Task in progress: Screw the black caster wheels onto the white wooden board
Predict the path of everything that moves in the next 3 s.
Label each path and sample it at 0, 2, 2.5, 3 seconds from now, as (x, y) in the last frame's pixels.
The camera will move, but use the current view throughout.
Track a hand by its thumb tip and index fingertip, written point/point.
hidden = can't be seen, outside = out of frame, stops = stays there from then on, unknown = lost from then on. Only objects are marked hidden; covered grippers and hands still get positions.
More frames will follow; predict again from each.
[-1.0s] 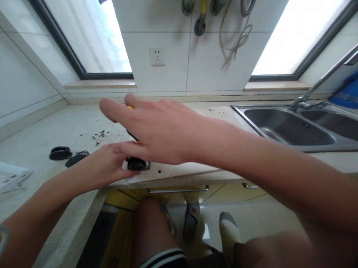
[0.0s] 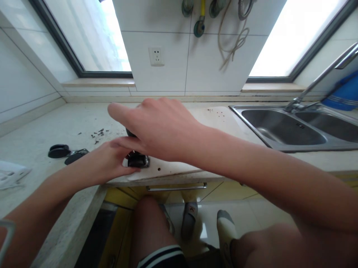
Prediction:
yellow and black screwdriver: (131, 134) hidden (138, 141) (137, 140)
right hand: (117, 134)/(124, 122) (128, 138)/(125, 131) (129, 136)/(122, 127) (128, 137)/(126, 131)

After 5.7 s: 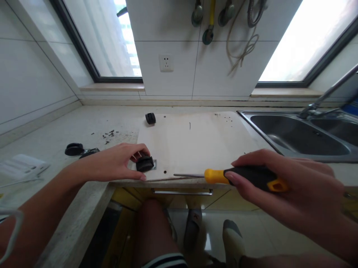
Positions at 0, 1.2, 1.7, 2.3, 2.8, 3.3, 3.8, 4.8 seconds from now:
yellow and black screwdriver: (230, 177) (235, 179) (239, 158) (235, 158) (232, 157) (252, 140) (323, 134) (305, 104)
black caster wheel: (89, 153) (89, 153) (89, 153) (89, 153) (89, 153) (89, 153) (110, 127) (242, 110)
small dark screw: hidden hidden (144, 134) (158, 147) (161, 146) (180, 117) (227, 91) (250, 105)
right hand: (227, 170)/(236, 170) (245, 179)/(247, 169) (258, 165)/(256, 149) (248, 177)/(255, 146) (246, 169)/(245, 149) (270, 141)/(262, 133) outside/(339, 131) (301, 101)/(312, 99)

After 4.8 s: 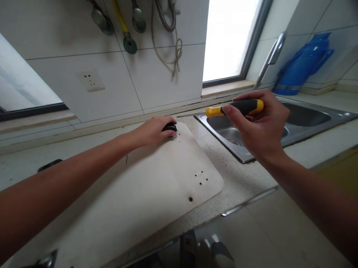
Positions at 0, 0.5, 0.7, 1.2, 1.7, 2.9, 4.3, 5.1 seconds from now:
yellow and black screwdriver: (227, 109) (214, 108) (212, 108) (209, 109) stops
black caster wheel: (169, 128) (174, 131) (176, 130) (179, 130) (180, 129) stops
small dark screw: (164, 127) (185, 123) (185, 124) (186, 128) (188, 129) stops
left hand: (177, 133)/(176, 126) (174, 137)/(172, 131) (173, 136)/(171, 131) (175, 137)/(170, 135) (175, 136)/(168, 134) stops
right hand: (221, 108)/(232, 101) (208, 103)/(219, 99) (205, 104)/(217, 99) (199, 104)/(215, 102) (197, 107)/(212, 102) (196, 106)/(211, 102) (196, 106)/(211, 102) (200, 107)/(212, 102)

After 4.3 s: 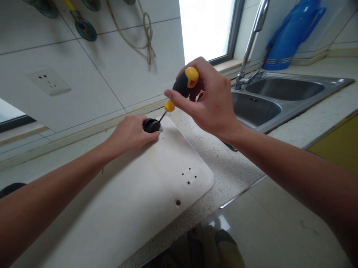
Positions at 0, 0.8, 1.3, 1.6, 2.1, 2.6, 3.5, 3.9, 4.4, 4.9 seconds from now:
yellow and black screwdriver: (177, 94) (178, 94) (179, 93) (179, 93) (179, 93) (177, 93) (181, 92) (190, 97) (188, 96) (183, 99)
right hand: (156, 92)/(183, 85) (160, 93)/(184, 85) (161, 93)/(185, 85) (161, 92)/(185, 85) (160, 92)/(185, 85) (156, 91)/(182, 84) (162, 88)/(189, 83) (179, 93)/(196, 86) (175, 92)/(194, 89) (171, 95)/(189, 90)

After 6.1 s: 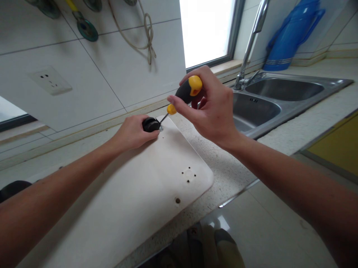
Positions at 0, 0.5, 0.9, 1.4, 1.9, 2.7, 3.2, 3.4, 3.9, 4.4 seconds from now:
yellow and black screwdriver: (179, 99) (175, 99) (175, 100) (175, 101) (161, 98) (150, 90) (151, 92) (152, 94) (151, 93) (147, 96)
left hand: (158, 132)/(151, 132) (158, 132)/(154, 128) (158, 132)/(158, 123) stops
right hand: (166, 97)/(182, 91) (159, 97)/(179, 90) (162, 97)/(179, 90) (163, 97)/(178, 91) (132, 73)/(153, 82) (136, 87)/(141, 71) (134, 83)/(142, 72) (133, 78)/(144, 72) (134, 79)/(142, 72) (127, 86)/(137, 77)

